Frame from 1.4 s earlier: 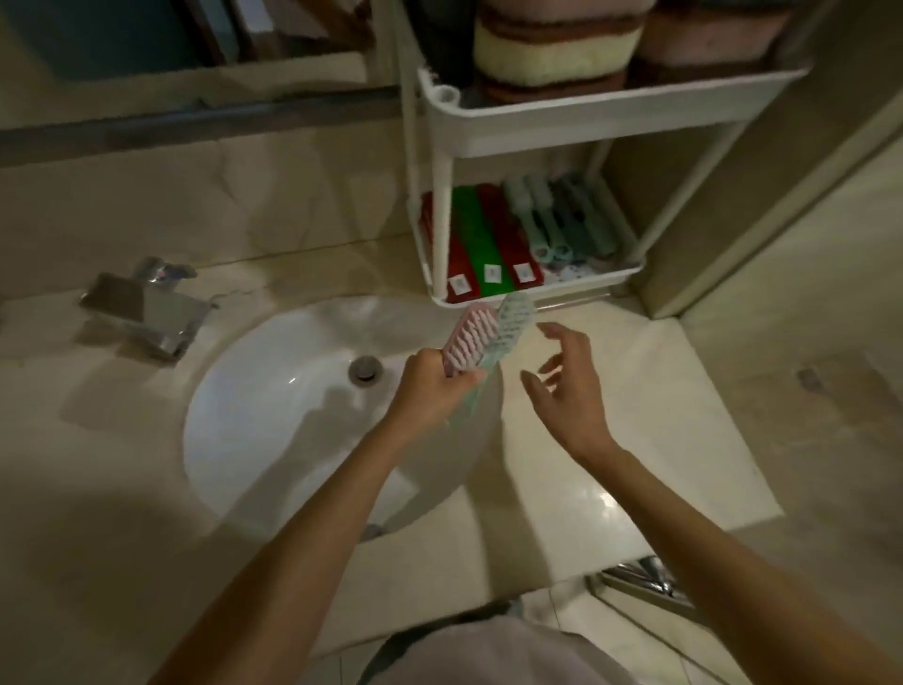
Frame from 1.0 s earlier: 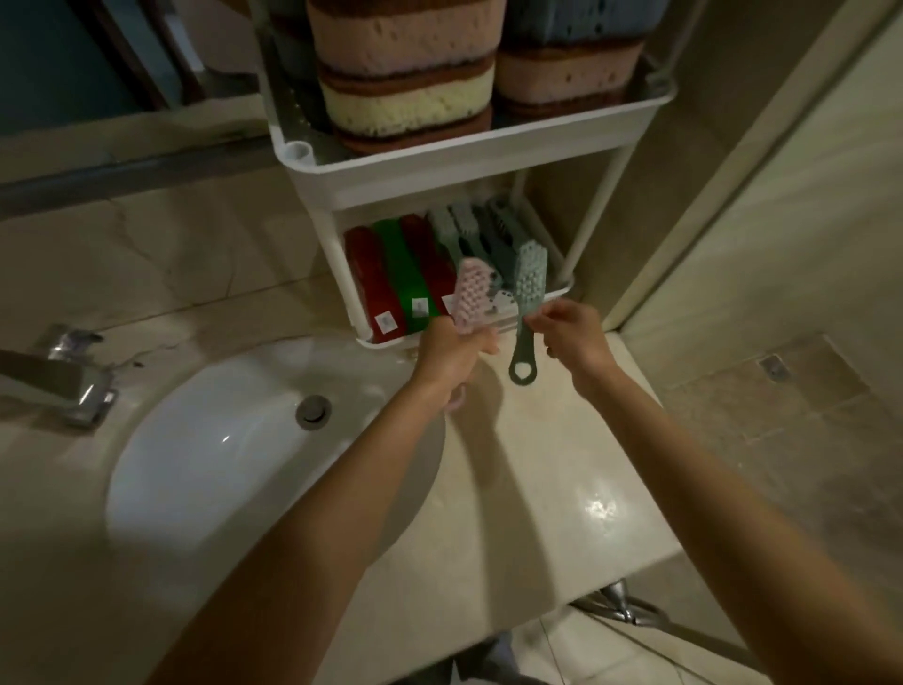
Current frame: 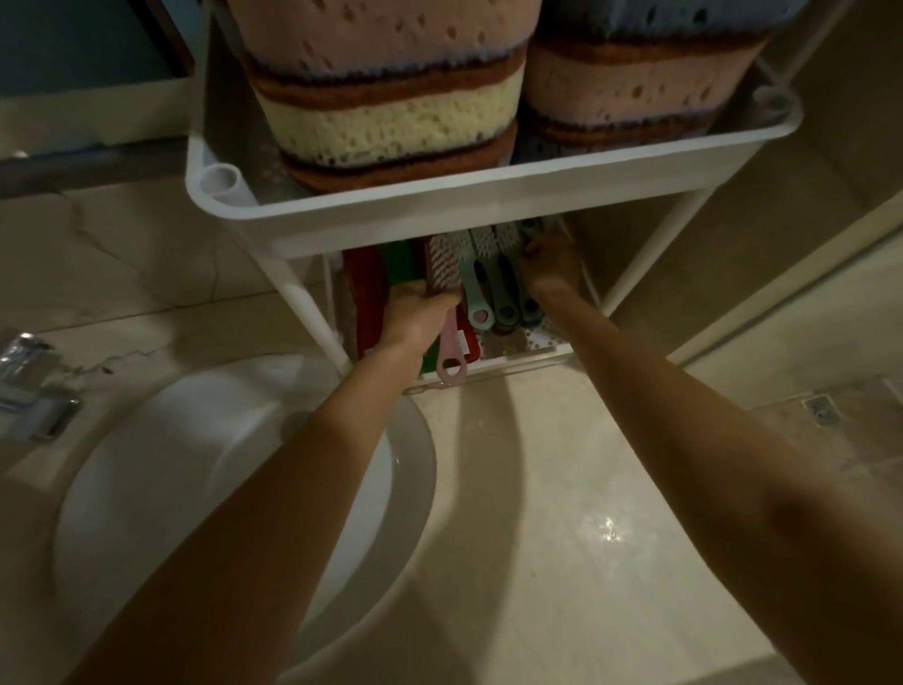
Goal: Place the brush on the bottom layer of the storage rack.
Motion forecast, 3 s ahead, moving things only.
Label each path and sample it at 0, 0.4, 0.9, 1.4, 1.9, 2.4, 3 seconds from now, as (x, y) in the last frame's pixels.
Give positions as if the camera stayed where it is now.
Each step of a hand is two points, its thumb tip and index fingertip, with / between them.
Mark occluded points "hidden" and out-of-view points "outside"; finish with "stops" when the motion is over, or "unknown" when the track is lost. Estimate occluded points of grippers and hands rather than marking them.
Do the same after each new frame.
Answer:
pink scrub brush: (447, 308) (454, 290) (525, 267) (542, 247) (547, 257) (542, 249) (548, 266)
pale green scrub brush: (538, 254) (566, 272) stops
left hand: (458, 289)/(459, 292) (458, 283)/(447, 270) (495, 260)/(490, 270) (487, 277)/(497, 276) (492, 285)/(503, 278) (496, 300)/(525, 278) (505, 324)/(525, 289)
right hand: (528, 250)/(519, 263) (506, 295)/(498, 294) (537, 307)/(539, 286) (555, 267)/(553, 252) (564, 282)/(566, 267) (547, 266)/(547, 261) (563, 332)/(556, 309)

